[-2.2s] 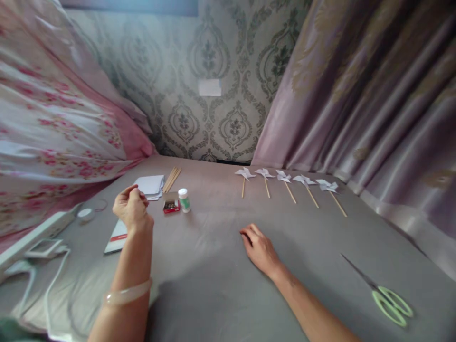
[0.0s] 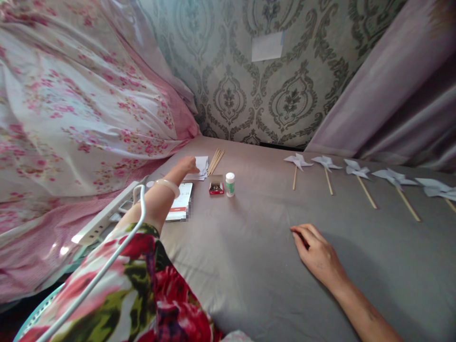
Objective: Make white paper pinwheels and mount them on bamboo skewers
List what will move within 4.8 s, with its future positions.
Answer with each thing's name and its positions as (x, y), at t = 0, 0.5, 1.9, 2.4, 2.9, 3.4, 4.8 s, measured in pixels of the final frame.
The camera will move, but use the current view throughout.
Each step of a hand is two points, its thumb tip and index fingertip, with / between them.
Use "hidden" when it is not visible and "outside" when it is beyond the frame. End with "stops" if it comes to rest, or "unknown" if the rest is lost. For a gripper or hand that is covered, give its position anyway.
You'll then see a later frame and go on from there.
white paper square: (199, 164) (199, 164) (199, 164) (187, 156) (205, 145) (310, 200) (313, 195)
left hand: (199, 170)/(196, 166) (198, 173)/(195, 168) (201, 172)/(198, 169) (187, 159)/(189, 161) (194, 154)/(195, 149) (285, 191)/(288, 196) (312, 209)/(301, 213)
right hand: (295, 235)/(290, 231) (295, 234)/(290, 230) (295, 233)/(289, 231) (295, 233)/(288, 230) (296, 233)/(288, 231) (341, 220)/(319, 224) outside

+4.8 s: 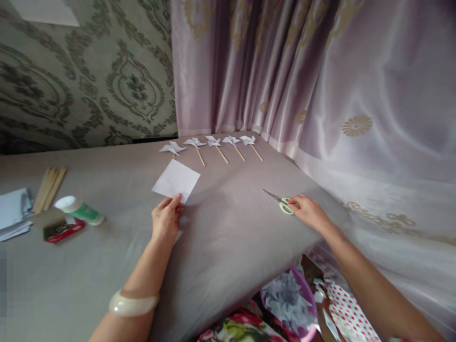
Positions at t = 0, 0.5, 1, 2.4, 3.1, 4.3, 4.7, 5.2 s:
scissors with light green handles: (281, 200) (281, 204) hidden (184, 214) (180, 214) (186, 211) stops

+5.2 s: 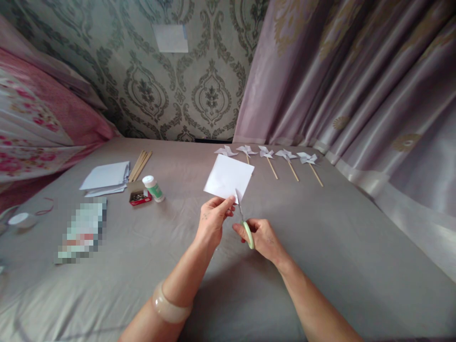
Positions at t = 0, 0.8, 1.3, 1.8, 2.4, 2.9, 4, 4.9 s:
white paper square: (229, 179) (234, 182) (229, 184) (226, 183) (226, 184) (225, 183) (231, 194) (246, 200)
scissors with light green handles: (244, 221) (247, 219) (243, 223) (243, 224) (242, 224) (242, 224) (275, 200) (272, 204)
left hand: (237, 198)/(233, 205) (240, 198)/(236, 205) (230, 192)/(226, 194) (229, 191)/(224, 194) (228, 191)/(224, 195) (226, 191)/(223, 194) (226, 196)/(225, 195) (237, 197)/(236, 198)
right hand: (232, 228)/(245, 238) (234, 225)/(247, 237) (232, 230)/(245, 240) (231, 232)/(245, 241) (231, 232)/(245, 242) (230, 232)/(244, 242) (261, 204)/(259, 214) (256, 208)/(262, 215)

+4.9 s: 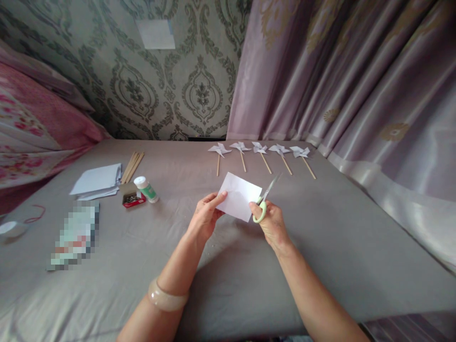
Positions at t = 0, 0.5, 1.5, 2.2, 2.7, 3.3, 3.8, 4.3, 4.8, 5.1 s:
white paper square: (239, 197) (246, 189) (213, 171) (211, 173) (212, 173) (212, 173) (211, 172) (213, 173) (221, 176) (224, 176)
scissors with light green handles: (264, 199) (273, 199) (235, 221) (234, 222) (234, 221) (235, 220) (235, 220) (236, 221) (238, 218) (239, 217)
left hand: (229, 194)/(229, 195) (244, 204)/(241, 205) (221, 190)/(217, 196) (221, 191)/(217, 194) (221, 191)/(217, 194) (220, 190)/(217, 194) (221, 191)/(218, 195) (222, 191)/(219, 195) (228, 195)/(226, 196) (231, 196)/(228, 199)
right hand: (249, 204)/(255, 210) (256, 199)/(259, 208) (225, 229)/(237, 236) (224, 232)/(239, 238) (224, 232)/(239, 237) (224, 230)/(240, 238) (224, 229)/(239, 237) (224, 229)/(240, 237) (226, 225)/(240, 234) (227, 224)/(241, 233)

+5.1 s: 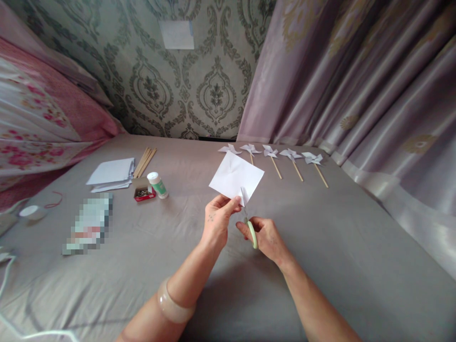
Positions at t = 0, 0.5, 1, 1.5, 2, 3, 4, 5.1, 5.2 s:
white paper square: (237, 178) (236, 177) (235, 177) (235, 179) (229, 177) (251, 197) (256, 191) (228, 175) (227, 175)
scissors with light green handles: (249, 220) (249, 220) (248, 220) (248, 220) (245, 226) (285, 200) (285, 204) (247, 223) (247, 223)
left hand: (243, 198)/(239, 201) (242, 198)/(239, 200) (242, 198)/(239, 201) (242, 198)/(238, 200) (237, 196)/(233, 200) (239, 205)/(241, 203) (257, 209)/(253, 206) (234, 194)/(229, 193) (233, 193)/(229, 194)
right hand: (236, 226)/(250, 236) (236, 225)/(248, 236) (236, 226)/(249, 236) (236, 225)/(249, 236) (234, 232)/(247, 239) (269, 203)/(271, 211) (268, 204)/(268, 211) (236, 230)/(249, 241) (236, 230)/(249, 241)

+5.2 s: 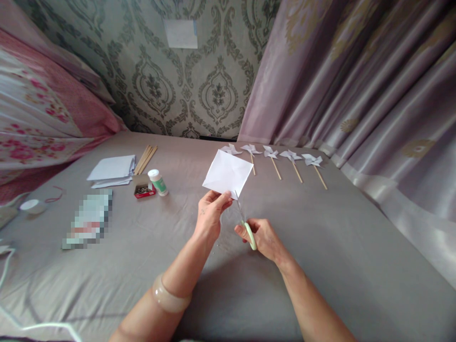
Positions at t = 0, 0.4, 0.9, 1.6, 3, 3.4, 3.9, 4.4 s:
white paper square: (227, 174) (227, 174) (228, 174) (228, 175) (235, 178) stops
left hand: (233, 192)/(229, 193) (233, 192)/(229, 193) (233, 192)/(228, 193) (234, 192)/(229, 192) (239, 196)/(237, 196) (240, 197)/(236, 193) stops

